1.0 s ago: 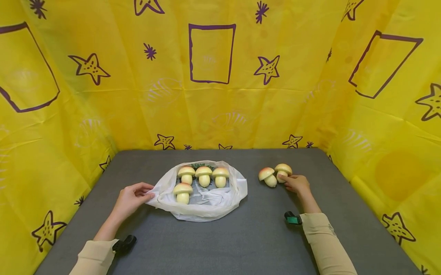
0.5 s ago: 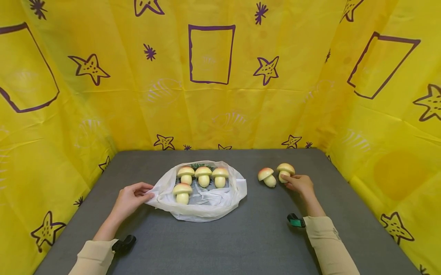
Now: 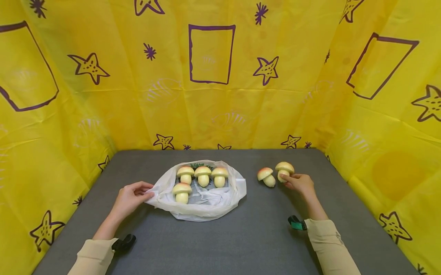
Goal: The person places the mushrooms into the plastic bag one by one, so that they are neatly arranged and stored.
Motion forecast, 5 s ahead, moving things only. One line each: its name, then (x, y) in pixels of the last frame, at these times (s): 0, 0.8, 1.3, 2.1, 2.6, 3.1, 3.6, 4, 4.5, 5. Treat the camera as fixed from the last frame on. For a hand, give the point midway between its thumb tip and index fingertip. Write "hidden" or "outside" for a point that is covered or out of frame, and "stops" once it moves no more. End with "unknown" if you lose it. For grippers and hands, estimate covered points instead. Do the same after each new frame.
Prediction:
cream mushroom with reddish cap: (284, 170) (278, 171) (274, 171) (263, 174) (255, 174) (246, 174) (236, 176) (228, 179) (217, 182) (209, 185)
right hand: (283, 178) (277, 178) (272, 179) (263, 181) (254, 182) (244, 184) (235, 184) (227, 187) (216, 191) (207, 194)

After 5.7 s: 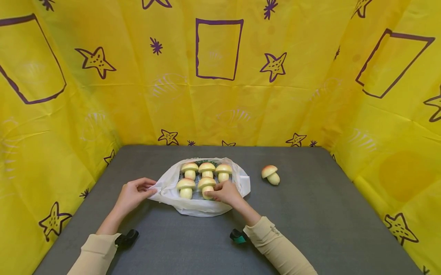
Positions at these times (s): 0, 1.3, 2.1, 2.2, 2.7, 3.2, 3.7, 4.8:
right hand: (205, 196) (203, 199) (213, 191) (215, 189) (228, 183) (242, 179) (253, 177) (272, 174)

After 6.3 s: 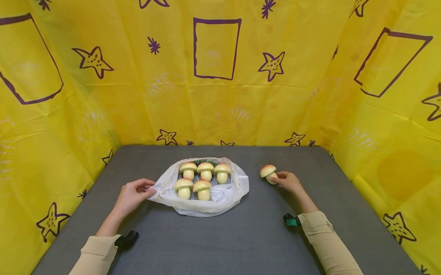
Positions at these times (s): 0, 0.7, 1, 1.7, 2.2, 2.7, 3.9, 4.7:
cream mushroom with reddish cap: (269, 174) (269, 174) (270, 175) (271, 177) (269, 179) (263, 178) (249, 178) (239, 177)
right hand: (271, 178) (271, 179) (271, 180) (271, 182) (269, 184) (264, 185) (249, 185) (238, 185)

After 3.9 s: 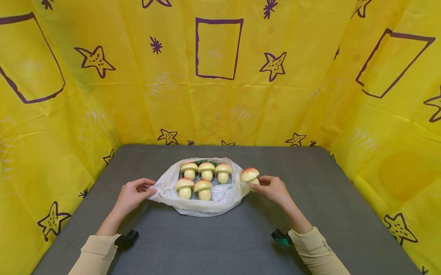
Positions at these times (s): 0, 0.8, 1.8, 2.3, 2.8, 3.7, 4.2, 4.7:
cream mushroom with reddish cap: (251, 178) (240, 177) (228, 180) (223, 184) (222, 189) (222, 191) (222, 190) hidden
right hand: (251, 185) (240, 185) (228, 188) (223, 193) (221, 197) stops

